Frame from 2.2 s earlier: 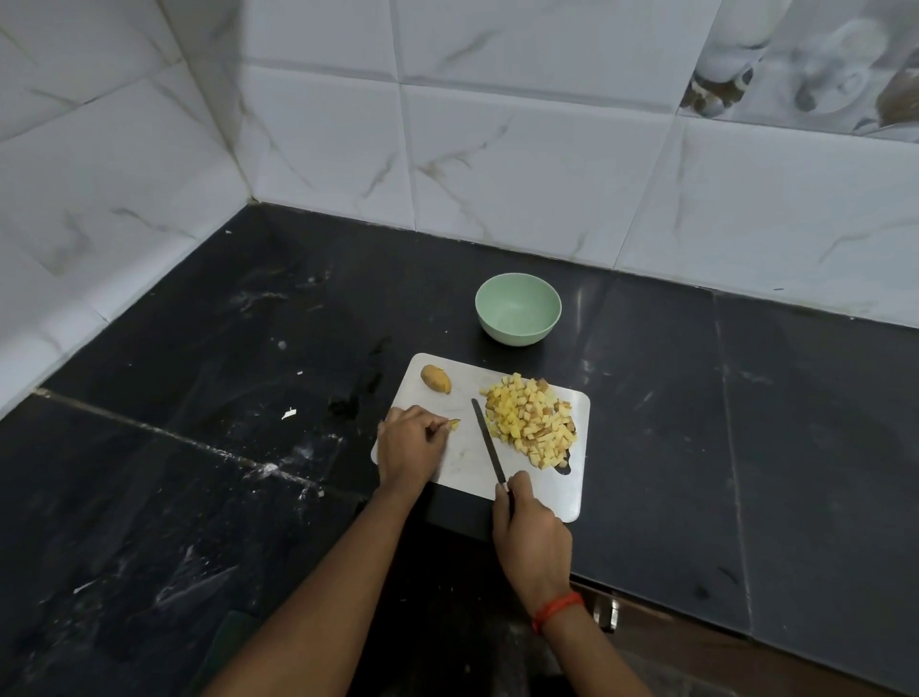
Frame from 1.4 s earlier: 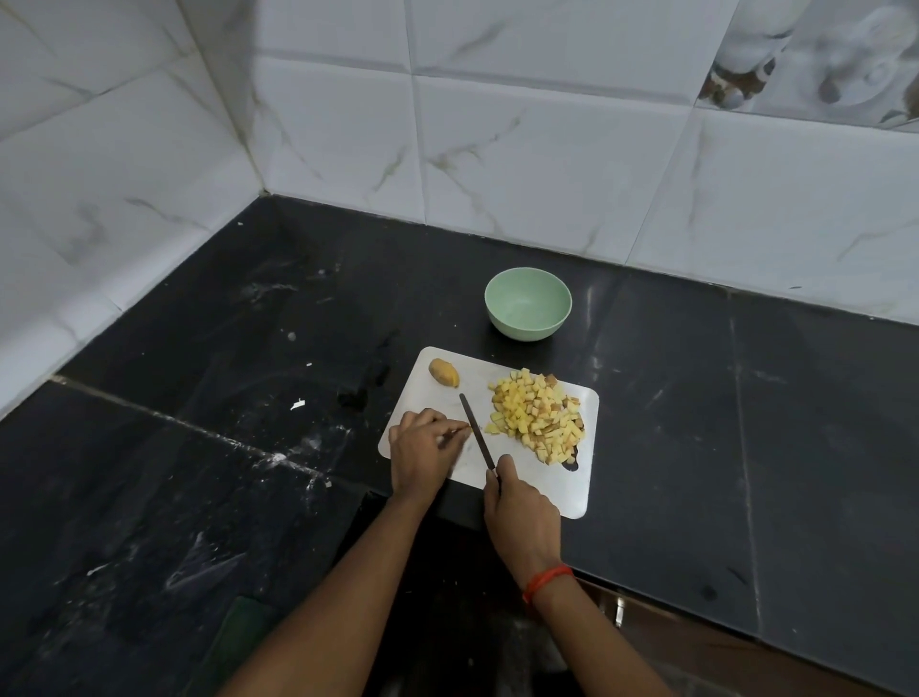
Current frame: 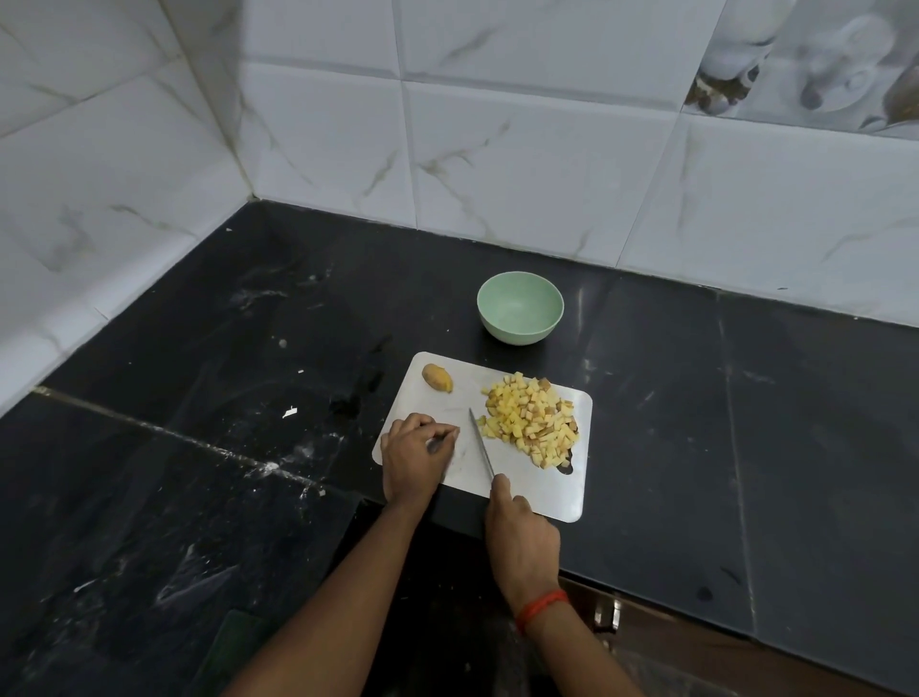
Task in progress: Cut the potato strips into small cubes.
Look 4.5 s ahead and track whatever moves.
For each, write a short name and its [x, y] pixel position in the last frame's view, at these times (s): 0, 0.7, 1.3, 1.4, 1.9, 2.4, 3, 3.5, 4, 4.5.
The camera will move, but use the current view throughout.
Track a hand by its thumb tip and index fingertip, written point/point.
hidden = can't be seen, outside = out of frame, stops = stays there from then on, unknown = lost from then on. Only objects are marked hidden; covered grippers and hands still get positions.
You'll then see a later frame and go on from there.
kitchen knife: [485, 454] [474, 452] [487, 435] [488, 426] [494, 422] stops
potato piece with brown skin: [438, 378] [438, 378] [438, 378] [441, 379] [443, 379] [432, 385] [447, 375] [462, 371] [455, 375] [448, 378]
yellow potato slice: hidden hidden hidden hidden hidden hidden hidden hidden [466, 381] [451, 423]
left hand: [453, 433]/[452, 432] [451, 435]/[450, 431] [438, 391]/[431, 370] [447, 394]/[443, 364] [452, 387]/[450, 373] [442, 394]/[440, 364] [451, 381]/[445, 368] [472, 375]/[468, 368] [468, 387]/[463, 375] [439, 431]/[455, 411]
right hand: [495, 531]/[500, 508] [487, 494]/[495, 500] [501, 473]/[509, 479] [500, 464]/[508, 469] [506, 461]/[512, 464] stops

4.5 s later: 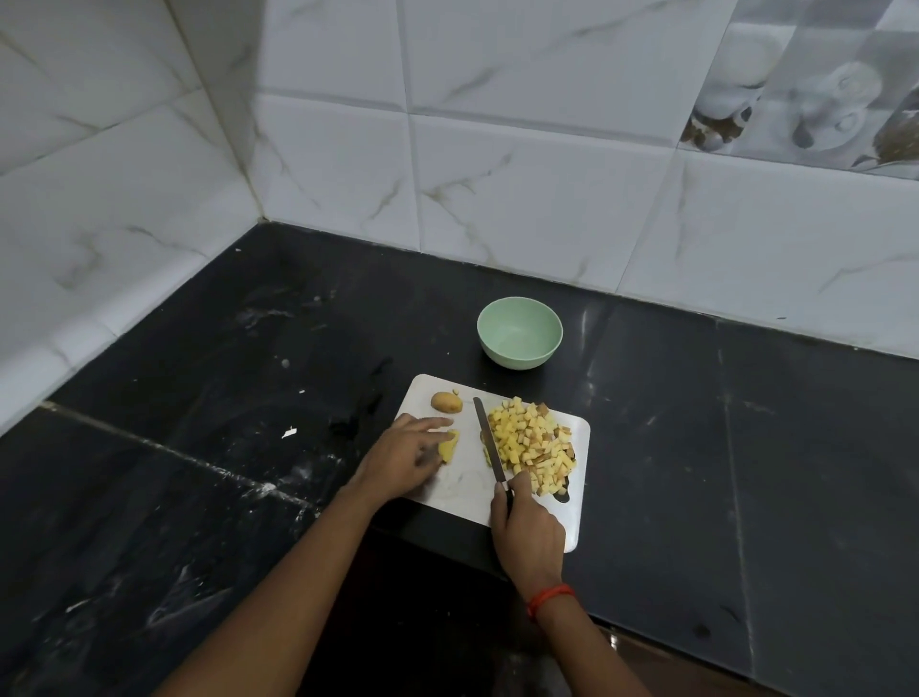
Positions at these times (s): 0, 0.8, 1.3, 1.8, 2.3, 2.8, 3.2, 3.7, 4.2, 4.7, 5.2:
kitchen knife: [491, 447] [466, 451] [460, 449] [460, 449] [457, 442] [488, 489] [459, 448] [458, 447] [491, 435] stops
yellow potato slice: [448, 447] [450, 440] [449, 440] [451, 441] [449, 439] [451, 438] [451, 442] [450, 442] [453, 440] [438, 423] [427, 452]
left hand: [436, 455]/[453, 435] [453, 455]/[451, 455] [452, 457]/[451, 455] [451, 455]/[450, 457] [450, 455]/[449, 458] [449, 458]/[449, 451] [443, 456]/[445, 448] [444, 454]/[445, 451] [464, 458]/[444, 428] [448, 431]/[427, 413] [429, 467]/[423, 443]
right hand: [501, 488]/[510, 490] [480, 482]/[487, 487] [479, 521]/[482, 494] [481, 495]/[483, 484] [478, 487]/[471, 463] [510, 554]/[517, 544] [475, 483]/[481, 485] [478, 485]/[480, 484] [505, 476]/[510, 490] stops

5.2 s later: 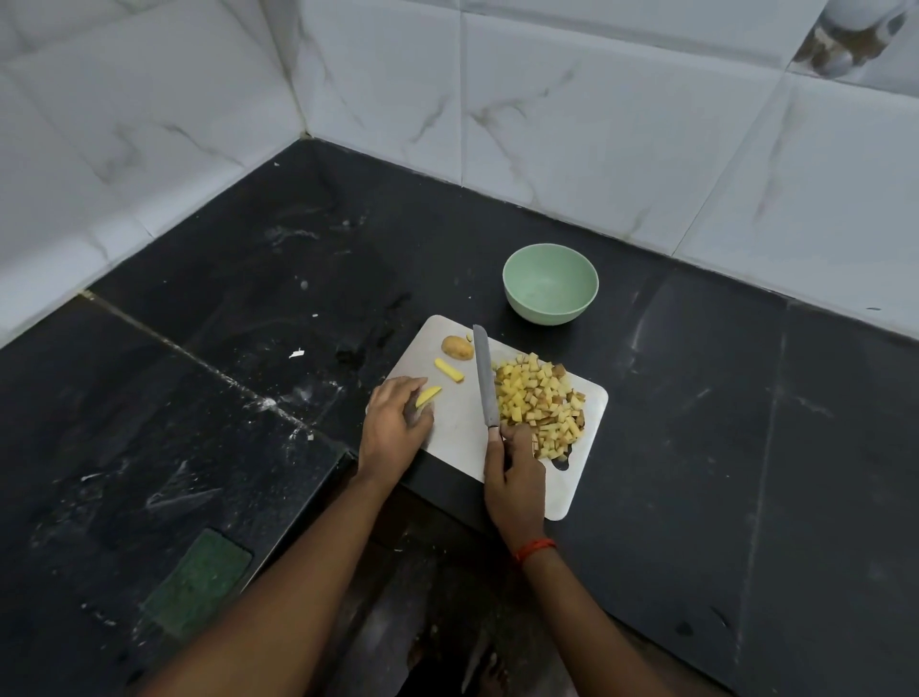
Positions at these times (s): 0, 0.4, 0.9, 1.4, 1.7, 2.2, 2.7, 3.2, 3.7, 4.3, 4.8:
kitchen knife: [487, 388] [448, 397] [446, 403] [469, 413] [449, 405] [455, 426] [453, 411] [447, 415] [457, 418] [445, 417] [479, 431]
left hand: [427, 410]/[425, 385] [432, 404]/[430, 395] [431, 402]/[431, 395] [429, 408]/[425, 395] [432, 404]/[432, 396] [433, 402]/[431, 396] [432, 405]/[430, 397] [431, 403]/[431, 399] [429, 407]/[425, 403] stops
right hand: [495, 434]/[499, 449] [465, 435]/[469, 440] [466, 445]/[466, 436] [478, 456]/[485, 462] [464, 445]/[469, 448] [469, 471]/[474, 462] [464, 451]/[469, 453] [462, 455]/[467, 440] [470, 459]/[479, 462] [466, 463]/[466, 445] [491, 471]/[500, 482]

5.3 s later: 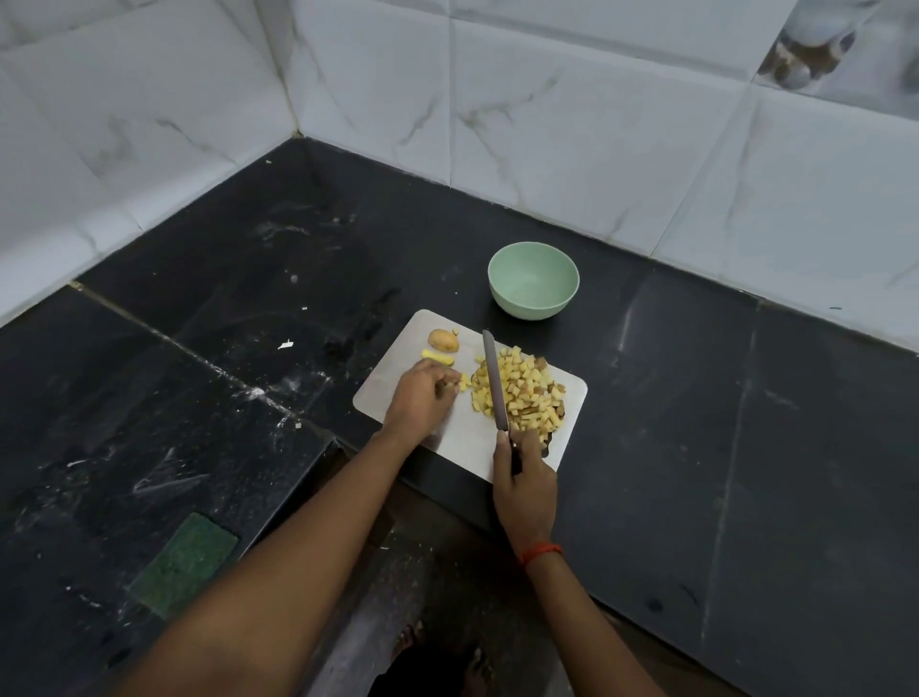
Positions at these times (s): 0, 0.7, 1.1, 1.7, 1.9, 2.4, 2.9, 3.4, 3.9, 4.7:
kitchen knife: [497, 391] [493, 393] [476, 396] [446, 389] [444, 385] [453, 397] [441, 390] [454, 397] stops
yellow potato strip: [438, 356] [433, 380] stops
left hand: [451, 387]/[457, 374] [437, 381]/[431, 374] [431, 392]/[428, 381] stops
right hand: [505, 436]/[508, 448] [501, 437]/[503, 448] [489, 433]/[494, 443] [457, 421]/[463, 415] [455, 411]/[460, 410] [464, 440]/[471, 441] [454, 429]/[457, 421] [464, 442]/[472, 435] [458, 431]/[463, 421] [457, 437]/[464, 432]

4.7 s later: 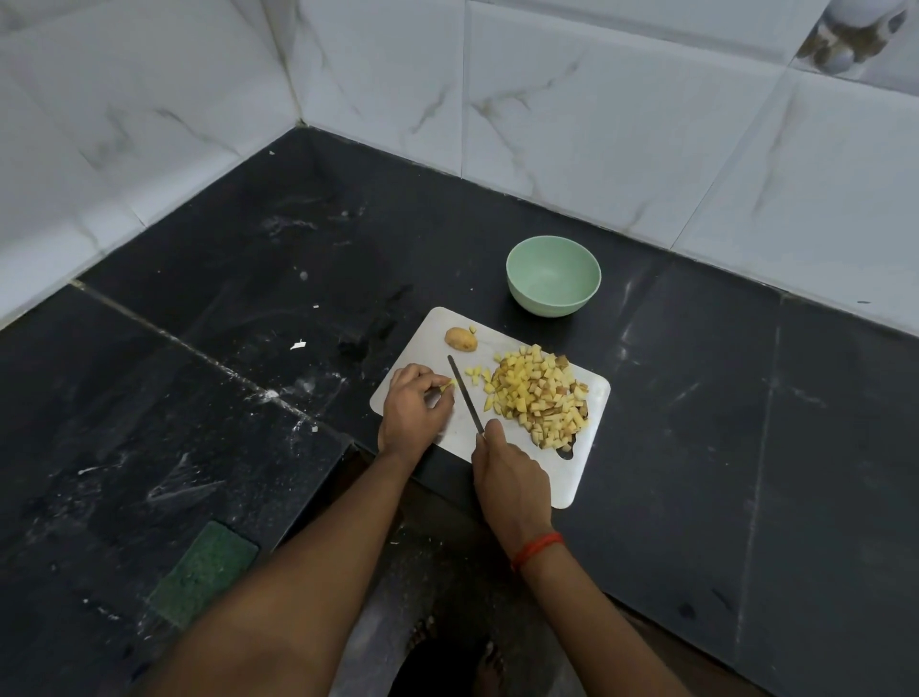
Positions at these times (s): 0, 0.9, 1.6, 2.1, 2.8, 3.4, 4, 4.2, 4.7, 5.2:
kitchen knife: [470, 402] [482, 398] [465, 397] [480, 408] [469, 415] [528, 388] stops
yellow potato slice: hidden hidden hidden hidden hidden hidden hidden hidden [484, 314] [453, 392]
left hand: [449, 390]/[446, 383] [449, 391]/[445, 380] [451, 386]/[447, 389] [453, 390]/[443, 376] [447, 386]/[443, 390] [453, 381]/[455, 358] [474, 354]/[467, 329] [471, 342]/[471, 334] [486, 317]/[483, 311] [459, 398]/[448, 371]
right hand: [481, 440]/[487, 435] [493, 432]/[500, 429] [481, 430]/[488, 413] [486, 453]/[497, 454] [483, 478]/[490, 460] [533, 433]/[539, 445] stops

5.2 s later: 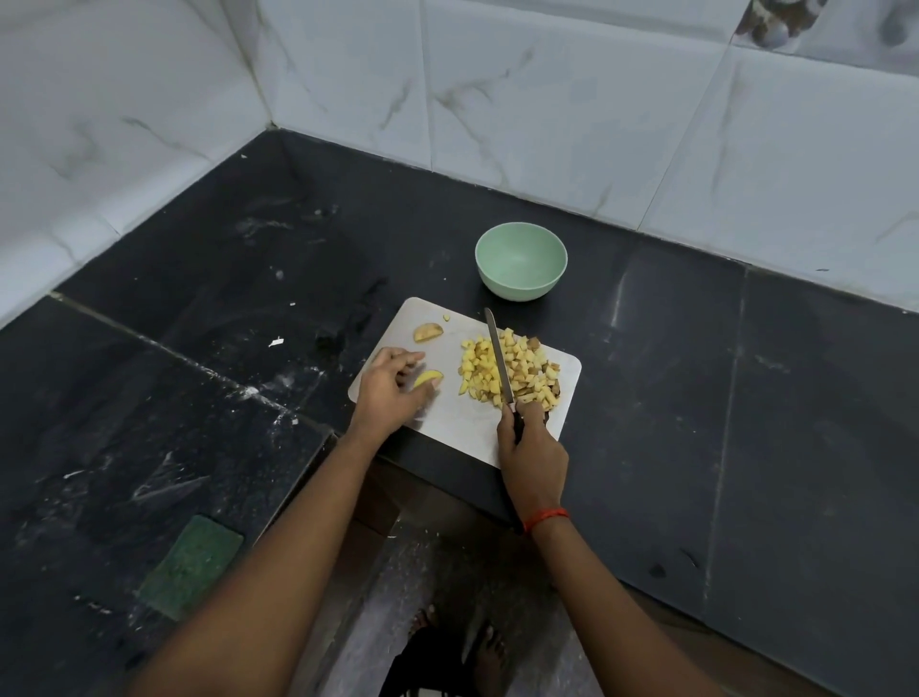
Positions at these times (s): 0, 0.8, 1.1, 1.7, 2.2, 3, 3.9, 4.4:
kitchen knife: [503, 368] [466, 382] [469, 381] [440, 389] [441, 392] [431, 377] [440, 380] [430, 384]
left hand: [434, 384]/[422, 358] [419, 405]/[437, 376] [429, 392]/[423, 368] [428, 392]/[419, 381] stops
right hand: [509, 411]/[514, 418] [480, 425]/[486, 434] [482, 426]/[487, 434] [454, 421]/[466, 424] [459, 435]/[463, 416] [454, 416]/[448, 390] [454, 413]/[457, 406] [453, 430]/[451, 403]

